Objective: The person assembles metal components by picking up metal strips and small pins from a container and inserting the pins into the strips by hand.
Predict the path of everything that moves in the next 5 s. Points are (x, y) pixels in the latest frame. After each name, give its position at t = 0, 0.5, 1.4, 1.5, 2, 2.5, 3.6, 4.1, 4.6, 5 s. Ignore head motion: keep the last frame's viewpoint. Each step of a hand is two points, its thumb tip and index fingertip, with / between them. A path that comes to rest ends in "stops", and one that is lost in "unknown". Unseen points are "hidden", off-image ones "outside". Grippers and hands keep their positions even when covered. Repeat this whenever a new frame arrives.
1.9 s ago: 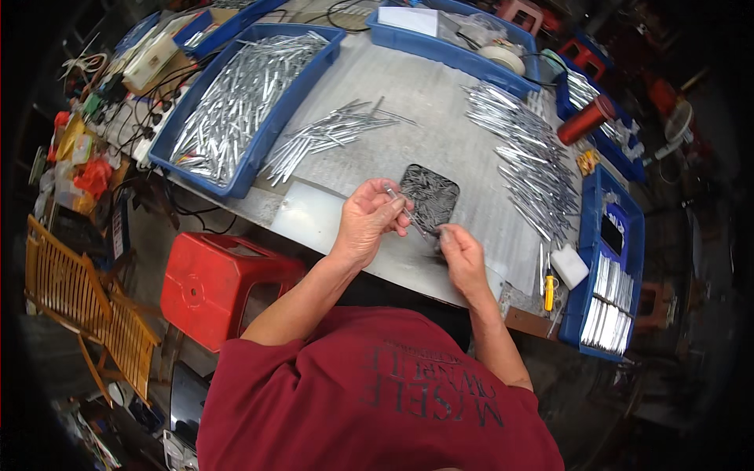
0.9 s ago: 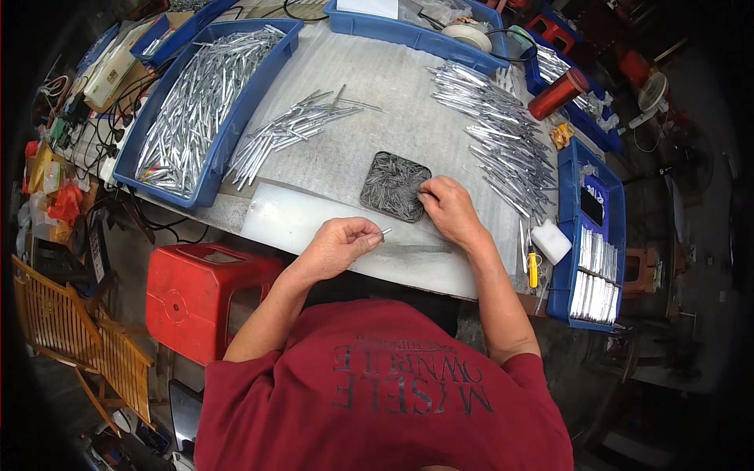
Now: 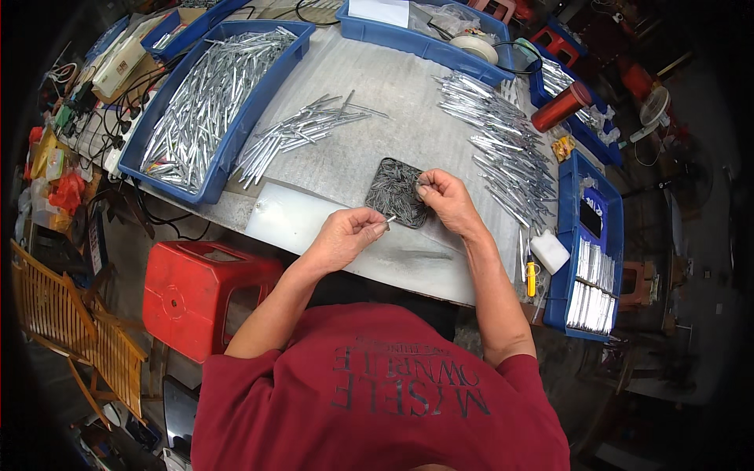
bunch of silver metal strips: (389, 219) (397, 211) (398, 217) (399, 217) (401, 212) (393, 205) (345, 145) (370, 189) (380, 198) (389, 202)
left hand: (385, 227)/(387, 227) (391, 217)/(391, 211) (389, 219)/(390, 212) (390, 219)/(393, 212) (395, 217)/(395, 213) (387, 210)/(387, 204) (335, 149)/(339, 140) (372, 193)/(375, 187) (383, 203)/(382, 203) (392, 209)/(393, 204)
right hand: (420, 190)/(416, 184) (416, 204)/(415, 191) (415, 216)/(408, 199) (415, 215)/(407, 199) (421, 200)/(418, 199) (422, 196)/(417, 198) (440, 200)/(440, 198) (426, 196)/(422, 199) (423, 192)/(423, 188) (423, 199)/(416, 188)

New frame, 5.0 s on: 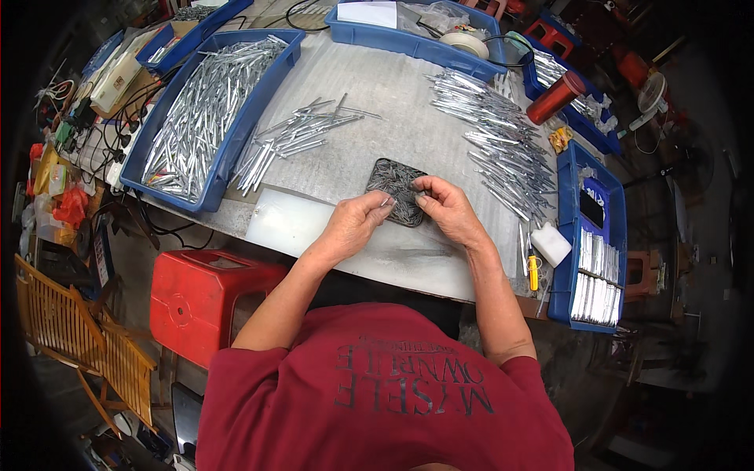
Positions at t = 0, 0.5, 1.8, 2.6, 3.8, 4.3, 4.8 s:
bunch of silver metal strips: (385, 203) (394, 206) (404, 211) hidden (369, 194) (360, 193) (371, 202)
left hand: (389, 209)/(390, 205) (394, 212)/(394, 208) (400, 211)/(399, 213) (309, 147)/(303, 143) (391, 190)/(392, 194) (382, 190)/(384, 192) (385, 207)/(386, 207)
right hand: (419, 198)/(412, 187) (417, 195)/(414, 194) (414, 200)/(412, 203) (433, 198)/(427, 200) (419, 207)/(413, 217) (427, 194)/(428, 191) (423, 199)/(419, 197)

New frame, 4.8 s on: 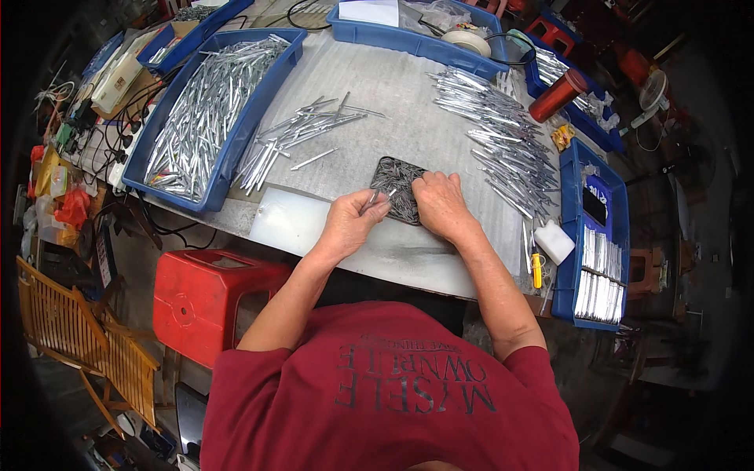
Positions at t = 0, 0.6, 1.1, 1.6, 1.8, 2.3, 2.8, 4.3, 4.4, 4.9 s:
bunch of silver metal strips: (375, 200) (384, 207) (391, 213) (390, 216) (388, 214) (392, 205) (316, 157) (364, 204) stops
single silver metal strip: (313, 159) (313, 159) (313, 159) (313, 159) (313, 159) (313, 159) (321, 154) (374, 219) (374, 219) hidden
left hand: (389, 205)/(390, 205) (392, 211)/(392, 206) (392, 217)/(393, 209) (381, 218)/(392, 213) (386, 218)/(391, 213) (391, 211)/(393, 204) (316, 161)/(307, 157) (384, 201)/(384, 209) stops
right hand: (426, 197)/(423, 195) (421, 199)/(417, 188) (416, 207)/(416, 195) (412, 215)/(404, 200) (409, 215)/(403, 198) (411, 199)/(413, 199) (430, 194)/(426, 196) (428, 201)/(428, 196) (427, 200)/(427, 196) (426, 198)/(422, 197)

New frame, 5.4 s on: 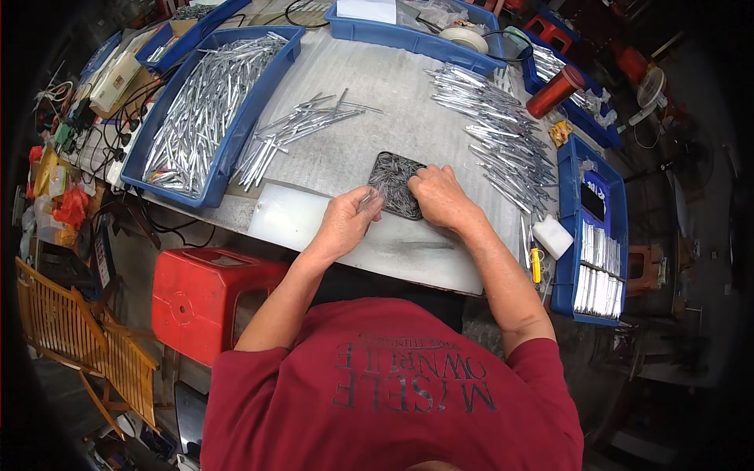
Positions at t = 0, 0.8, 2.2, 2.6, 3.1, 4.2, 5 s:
bunch of silver metal strips: (365, 201) (366, 201) (385, 217) (388, 221) (386, 211) hidden (352, 205)
left hand: (381, 200)/(379, 208) (380, 201)/(377, 210) (369, 218)/(387, 209) (371, 216)/(386, 215) (369, 211)/(387, 204) (323, 129)/(327, 121) (373, 207)/(371, 198)
right hand: (424, 194)/(420, 194) (425, 191)/(421, 192) (414, 209)/(412, 197) (411, 215)/(401, 200) (411, 198)/(412, 199) (422, 209)/(421, 209) (419, 218)/(420, 224)

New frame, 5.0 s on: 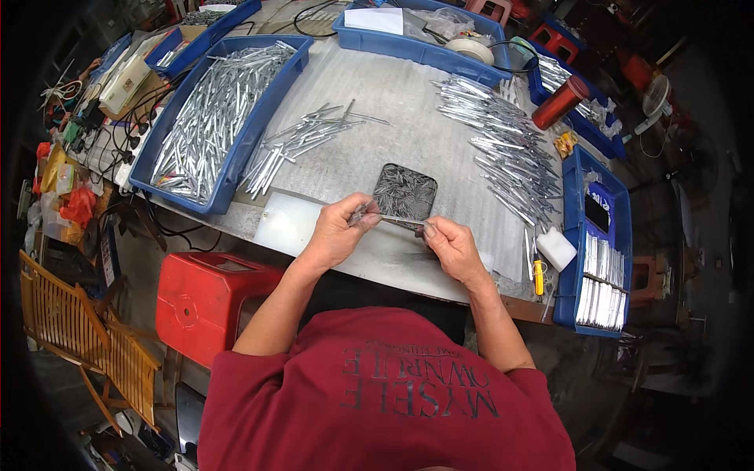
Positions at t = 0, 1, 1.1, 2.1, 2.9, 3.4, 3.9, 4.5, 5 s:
bunch of silver metal strips: (357, 215) (358, 217) (357, 217) (385, 218) (391, 224) (392, 224) (395, 222) (393, 219) (387, 204)
left hand: (378, 218)/(376, 209) (380, 214)/(384, 219) (377, 215)/(383, 217) (397, 221)/(394, 219) (400, 226)/(397, 225) (400, 228)/(398, 224) (406, 224)/(398, 228) (399, 223)/(397, 220) (388, 209)/(389, 209)
right hand: (423, 230)/(424, 235) (426, 204)/(424, 201) (427, 203)/(423, 201) (420, 201)/(417, 197) (417, 203)/(415, 207) (416, 204)/(415, 209) (417, 205)/(416, 207) (420, 201)/(419, 206) (420, 199)/(415, 203)

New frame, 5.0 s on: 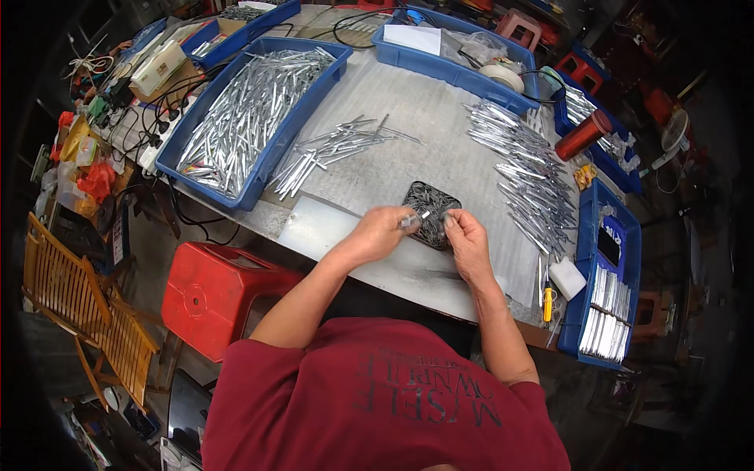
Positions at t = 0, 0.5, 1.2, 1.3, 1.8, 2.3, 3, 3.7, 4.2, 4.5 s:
bunch of silver metal strips: (411, 219) (411, 222) (410, 227) (405, 227) (395, 213) (390, 222) (389, 226) (406, 231) (411, 238) (415, 240)
left hand: (412, 225)/(413, 224) (332, 158)/(333, 152) (400, 227)/(411, 218) (407, 229)/(413, 216) (424, 217)/(420, 220) (412, 219)/(413, 223) (409, 226)/(409, 230) (421, 236)/(418, 237) (424, 243)/(420, 244) (425, 243)/(422, 239)
right hand: (444, 218)/(439, 221) (458, 228)/(451, 228) (447, 227)/(447, 219) (443, 231)/(443, 227) (427, 250)/(432, 249) (448, 222)/(448, 217) (453, 218)/(450, 215) (452, 217)/(448, 216) (443, 225)/(439, 225) (442, 227)/(439, 227)

